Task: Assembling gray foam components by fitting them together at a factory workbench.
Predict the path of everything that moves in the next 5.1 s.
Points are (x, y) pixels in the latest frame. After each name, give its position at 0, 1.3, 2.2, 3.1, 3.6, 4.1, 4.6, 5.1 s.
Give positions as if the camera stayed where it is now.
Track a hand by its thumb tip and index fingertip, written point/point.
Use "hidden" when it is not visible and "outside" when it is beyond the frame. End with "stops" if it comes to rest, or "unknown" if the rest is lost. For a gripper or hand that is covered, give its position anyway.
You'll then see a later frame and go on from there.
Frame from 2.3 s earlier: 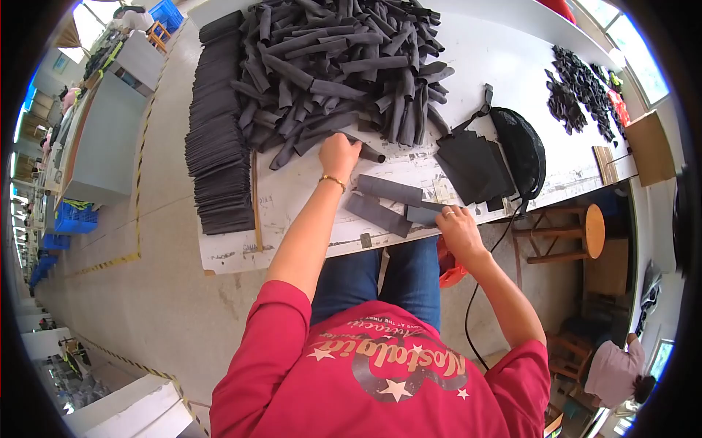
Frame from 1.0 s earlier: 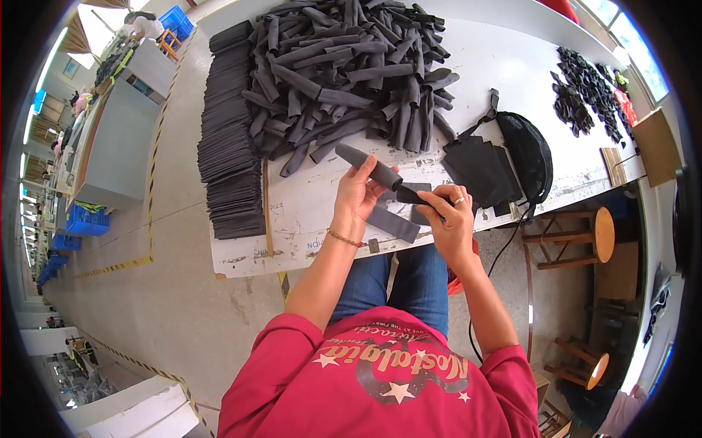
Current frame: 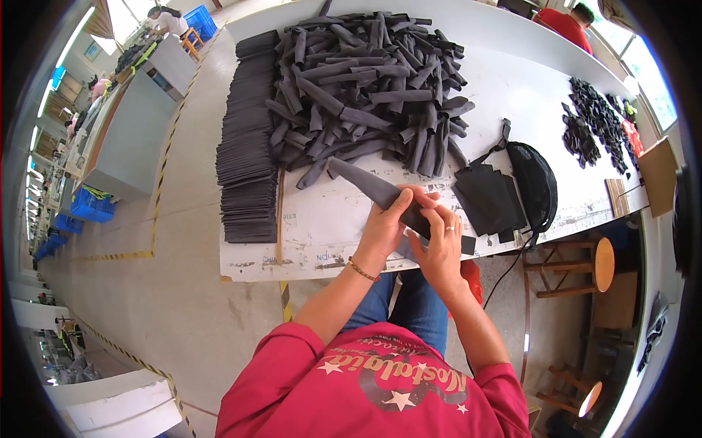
gray fabric sleeve: (373, 188) (349, 201) (361, 194) (382, 209) (419, 204) (415, 212) stops
gray fabric sleeve: (346, 162) (346, 162) (346, 162) (346, 162) (346, 162) (347, 162) (371, 171) (375, 182)
black flat insert strip: (466, 244) (466, 244) (466, 244) (466, 244) (466, 244) (435, 242) (464, 220) (434, 237)
left hand: (408, 192)/(419, 190) (388, 186)/(405, 182) (369, 176)/(389, 168) (356, 184)/(366, 180) (319, 159)/(327, 156) (352, 167)/(345, 165) (365, 177)/(370, 177) (375, 190)/(381, 181)
right hand: (414, 232)/(428, 207) (417, 225)/(420, 220) (437, 208)/(434, 208) (408, 227)/(413, 230) (449, 202)/(447, 206) (444, 261)/(447, 242) (473, 226)/(471, 211) (421, 241)/(438, 222)

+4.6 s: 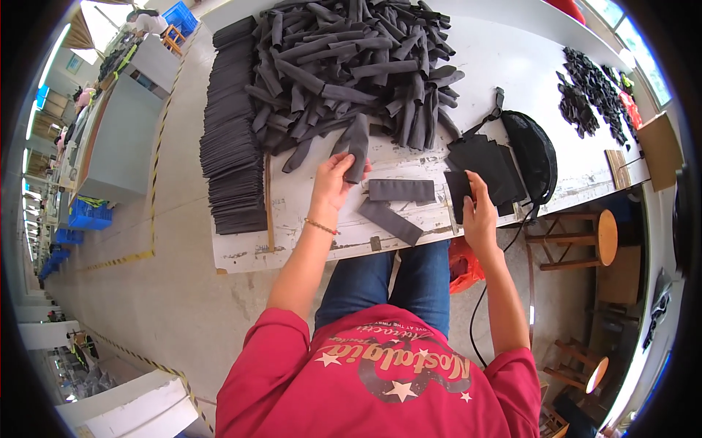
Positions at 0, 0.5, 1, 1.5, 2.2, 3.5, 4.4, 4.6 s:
gray fabric sleeve: (358, 149) (361, 161) (362, 162) (370, 166) (345, 177) (351, 177) (346, 176) (348, 171)
black flat insert strip: (457, 195) (424, 214) (408, 203) (400, 195) (396, 210) hidden hidden hidden
left hand: (351, 155)/(357, 155) (362, 168)/(368, 158) (361, 166)/(367, 158) (370, 171)/(374, 162) (390, 172)/(402, 174) (366, 165)/(379, 155) (341, 158)/(359, 143) (348, 155)/(368, 141)
right hand: (469, 200)/(465, 184) (413, 219)/(429, 198) (412, 220)/(422, 206) (412, 206)/(412, 190) (391, 212)/(399, 198) (398, 205)/(401, 200) (400, 189)/(405, 185) (398, 183)/(398, 180)

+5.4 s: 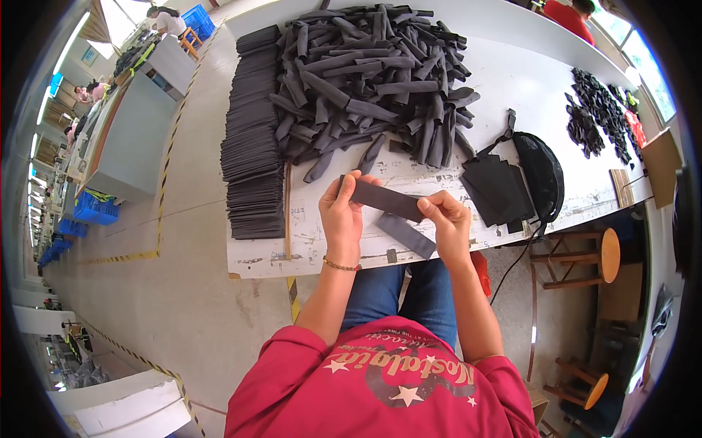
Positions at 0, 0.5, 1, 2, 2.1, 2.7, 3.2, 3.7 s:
gray fabric sleeve: (384, 198) (393, 187) (413, 215) (405, 211) (400, 205) (403, 207) (410, 227) (409, 235)
left hand: (348, 176)/(357, 173) (353, 175)/(357, 178) (401, 204)/(402, 206) (397, 214)/(398, 218) (392, 208)/(394, 210) (392, 210)/(394, 212) (396, 210)/(395, 210) (396, 207)/(399, 208)
right hand: (421, 203)/(420, 206) (429, 208)/(428, 198) (420, 203)/(414, 197) (424, 208)/(417, 210) (420, 219)/(412, 222) (429, 209)/(417, 214) (418, 216)/(412, 218) (414, 222)/(411, 223)

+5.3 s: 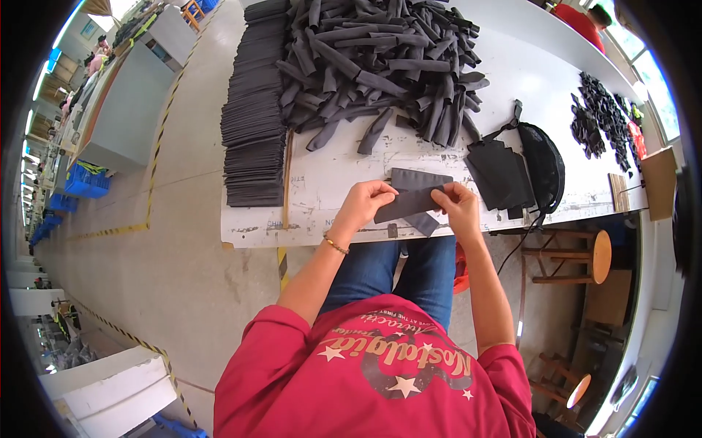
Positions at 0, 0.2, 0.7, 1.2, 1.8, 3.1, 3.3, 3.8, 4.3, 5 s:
gray fabric sleeve: (375, 130) (375, 130) (375, 130) (375, 130) (375, 130) (374, 166) (377, 167) (371, 170) (369, 169) (376, 164)
flat gray fabric sleeve: (422, 223) (422, 223) (416, 220) (410, 216) hidden hidden hidden hidden hidden hidden
left hand: (395, 194)/(397, 196) (398, 184)/(396, 185) (392, 201)/(391, 180) (393, 204)/(387, 186) (371, 136)/(365, 135) (383, 157)/(379, 157) (388, 161)/(382, 157) (393, 162)/(405, 160) (394, 164)/(409, 161) (379, 146)/(393, 139)
right hand: (435, 192)/(436, 194) (439, 201)/(440, 208) (428, 224)/(437, 224) (426, 226)/(431, 204) (489, 181)/(494, 175) (420, 206)/(421, 190) (425, 202)/(424, 188) (410, 212)/(416, 195) (408, 212)/(415, 199) (421, 192)/(422, 185)

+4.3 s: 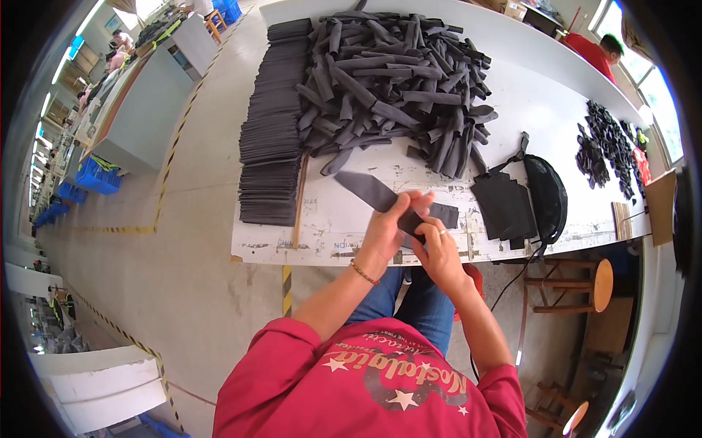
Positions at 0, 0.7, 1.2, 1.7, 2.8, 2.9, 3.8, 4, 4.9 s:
gray fabric sleeve: (378, 197) (384, 194) (380, 195) (388, 194) (423, 239) stops
gray fabric sleeve: (336, 162) (336, 162) (336, 162) (336, 162) (338, 156) (333, 156) (450, 207) (420, 205) (382, 194)
left hand: (402, 193)/(417, 192) (390, 176)/(403, 170) (392, 179)/(402, 171) (381, 174)/(396, 164) (335, 158)/(330, 154) (333, 163)/(328, 158) (330, 163)/(326, 163) (404, 210)/(416, 206) (393, 194)/(395, 193)
right hand: (413, 240)/(420, 227) (427, 221)/(428, 215) (423, 220)/(425, 214) (426, 212)/(428, 210) (449, 241)/(457, 233) (467, 234)/(473, 226) (464, 225)/(460, 224) (438, 227)/(430, 231) (488, 217)/(494, 209)

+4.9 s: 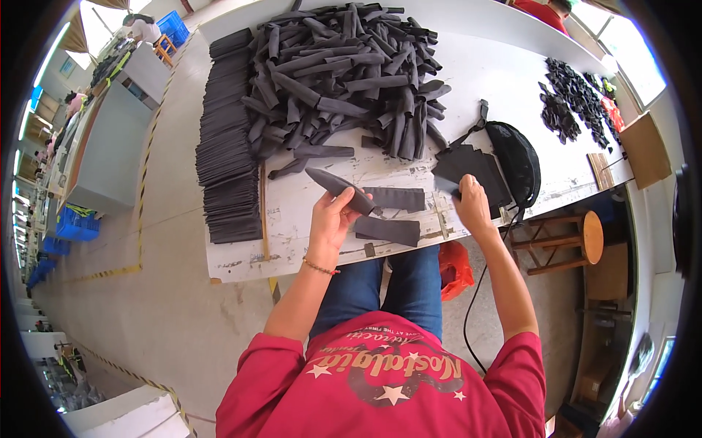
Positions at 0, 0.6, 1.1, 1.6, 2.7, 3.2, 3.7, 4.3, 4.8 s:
gray fabric sleeve: (342, 191) (342, 192) (344, 194) (347, 195) (328, 200) (343, 205) (341, 205) (332, 197) (347, 206)
black flat insert strip: (449, 186) (399, 222) (398, 224) (395, 212) (385, 225) hidden hidden hidden hidden
right hand: (458, 193)/(463, 184) (401, 238)/(406, 209) (400, 236)/(405, 222) (403, 220)/(401, 212) (385, 235)/(388, 223) (393, 223)/(393, 219) (391, 222)/(392, 218) (392, 202)/(390, 208) (387, 208)/(388, 202)

